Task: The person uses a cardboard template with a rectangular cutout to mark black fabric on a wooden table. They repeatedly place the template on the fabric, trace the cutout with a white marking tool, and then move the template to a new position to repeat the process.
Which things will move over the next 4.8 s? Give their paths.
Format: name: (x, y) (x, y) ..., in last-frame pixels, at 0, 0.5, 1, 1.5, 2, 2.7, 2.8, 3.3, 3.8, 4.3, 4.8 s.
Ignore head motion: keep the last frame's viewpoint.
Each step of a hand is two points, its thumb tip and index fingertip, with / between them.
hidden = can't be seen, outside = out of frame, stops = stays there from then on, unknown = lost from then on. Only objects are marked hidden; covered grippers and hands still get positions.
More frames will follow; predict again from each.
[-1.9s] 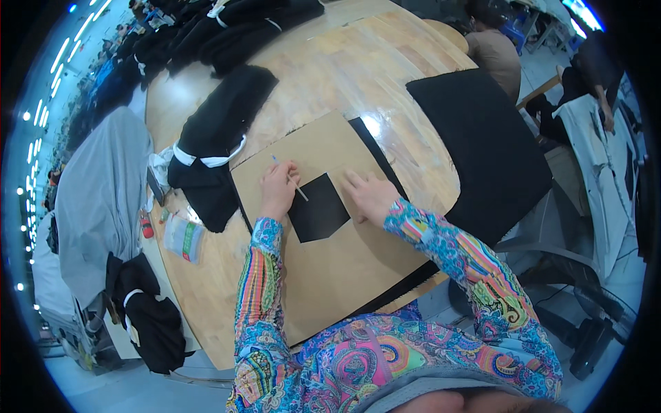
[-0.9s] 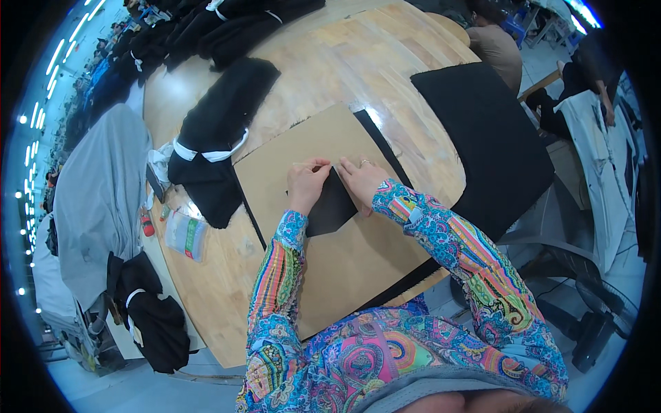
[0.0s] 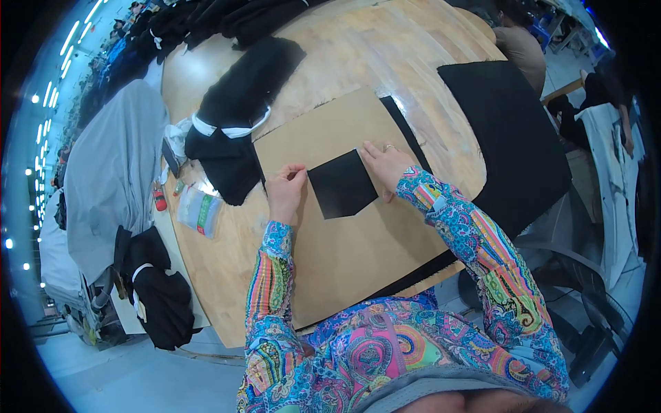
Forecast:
thin white marking pen: (290, 174) (292, 175) (291, 175) (290, 174) (299, 197) (309, 217) (312, 217) (332, 219) (322, 219) (307, 221) (355, 206)
left hand: (303, 170)/(301, 168) (304, 170)/(302, 168) (303, 171)/(301, 169) (301, 169)/(300, 168) (313, 192)/(311, 190) (324, 216)/(324, 214) (333, 216)/(333, 214) (347, 216)/(348, 214) (335, 217)/(335, 217) (318, 220)/(319, 218) (368, 201)/(368, 199)

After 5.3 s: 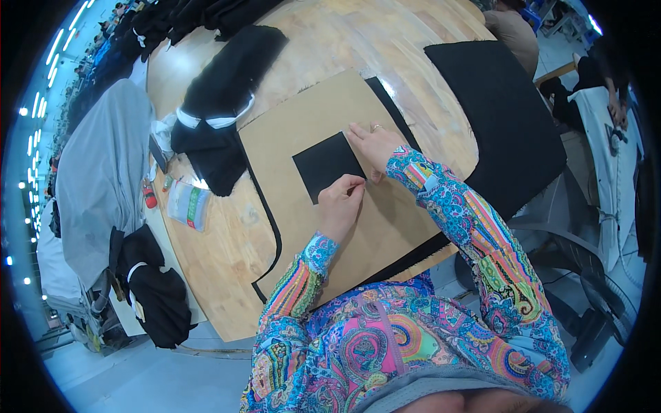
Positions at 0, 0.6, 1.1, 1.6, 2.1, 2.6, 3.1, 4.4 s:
brown cardboard template with cutout: (337, 196) (337, 196) (337, 196) (337, 196) (337, 196) (337, 196) (337, 196) (312, 169)
thin white marking pen: (347, 189) (325, 205) (323, 202) (324, 138) (328, 137) (342, 156) (348, 188) (258, 232)
left hand: (360, 184)/(360, 181) (338, 202)/(339, 200) (337, 195)/(337, 195) (335, 134)/(334, 132) (339, 133)/(336, 133) (352, 155)/(351, 154) (359, 185)/(358, 179) (277, 232)/(267, 235)
right hand: (384, 178)/(351, 131) (386, 179)/(351, 132) (386, 178)/(351, 132) (384, 178)/(351, 133) (382, 179)/(352, 133) (381, 178)/(351, 132) (382, 181)/(350, 133) (427, 167)/(418, 149)

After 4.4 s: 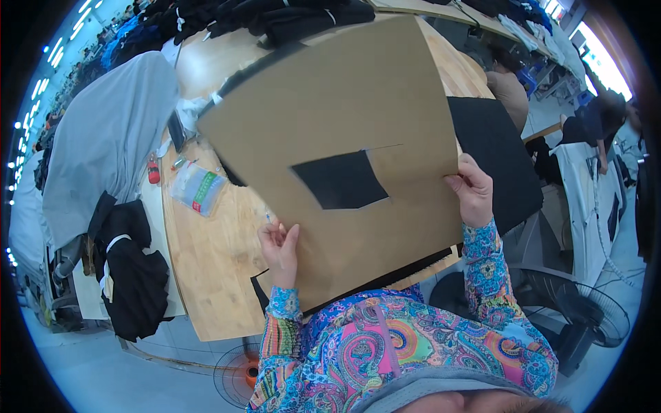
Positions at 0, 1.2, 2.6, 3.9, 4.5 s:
brown cardboard template with cutout: (346, 170) (219, 228) stops
thin white marking pen: (273, 224) (298, 240) (285, 250) (329, 268) (222, 255)
black fabric panel: (346, 186) (346, 186) (346, 186) (348, 193) (432, 199)
left hand: (292, 227)/(281, 229) (313, 226)/(314, 218) (296, 241)/(295, 236) (331, 289)/(336, 281) (245, 272)/(239, 273)
right hand: (444, 179)/(442, 163) (372, 261)/(368, 241) (378, 256)/(376, 242) (421, 236)/(417, 232) (532, 189)/(531, 183)

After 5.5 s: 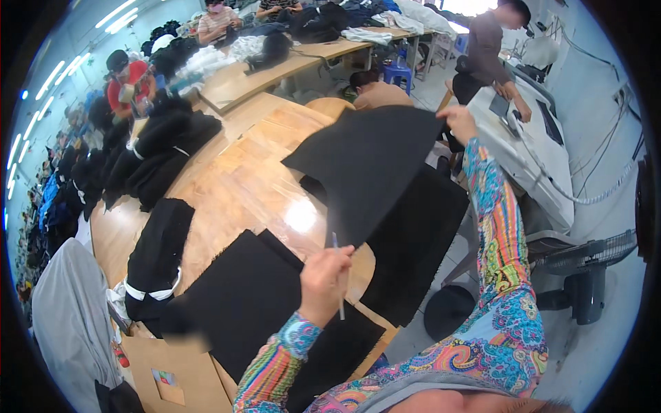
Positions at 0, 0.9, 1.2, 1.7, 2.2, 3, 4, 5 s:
thin white marking pen: (339, 276) (364, 329) (244, 401) outside outside (204, 390) (160, 316) (248, 394)
black fabric panel: (370, 165) (399, 209) (384, 215) stops
left hand: (344, 260)/(344, 263) (376, 329)/(373, 322) (238, 383)/(246, 378) outside (246, 411)/(239, 410) (226, 390)/(216, 390) (170, 323)/(170, 322) (250, 383)/(245, 389)
right hand: (447, 117)/(438, 115) (467, 191)/(464, 184) (393, 257)/(391, 249) outside outside (298, 360)/(287, 329) (297, 364)/(286, 335) (289, 365)/(280, 336)

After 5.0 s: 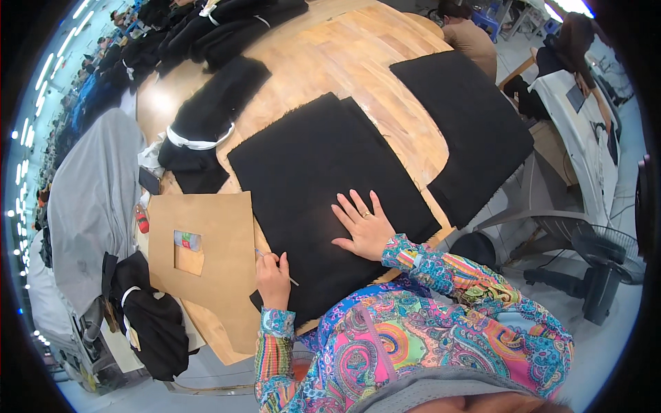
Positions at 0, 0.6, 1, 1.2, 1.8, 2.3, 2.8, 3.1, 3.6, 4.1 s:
brown cardboard template with cutout: (210, 260) (210, 260) (210, 260) (210, 260) (210, 260) (210, 260) (211, 258) (213, 254) (123, 269) (207, 202)
thin white marking pen: (278, 268) (282, 264) (284, 263) (284, 264) (254, 298) (204, 344) (178, 299) (172, 290) (120, 342) (110, 272)
left hand: (284, 256)/(276, 262) (287, 253)/(281, 259) (288, 252)/(282, 258) (288, 252)/(282, 257) (253, 286)/(249, 287) (203, 330)/(201, 332) (186, 284)/(184, 293) (180, 280)/(176, 288) (122, 311)/(123, 320) (122, 264)/(118, 267)

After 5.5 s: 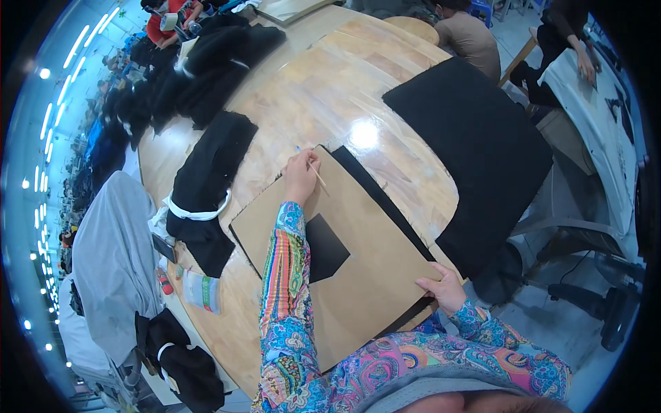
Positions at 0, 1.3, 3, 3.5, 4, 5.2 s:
right hand: (418, 280)/(417, 266) (424, 282)/(423, 289) stops

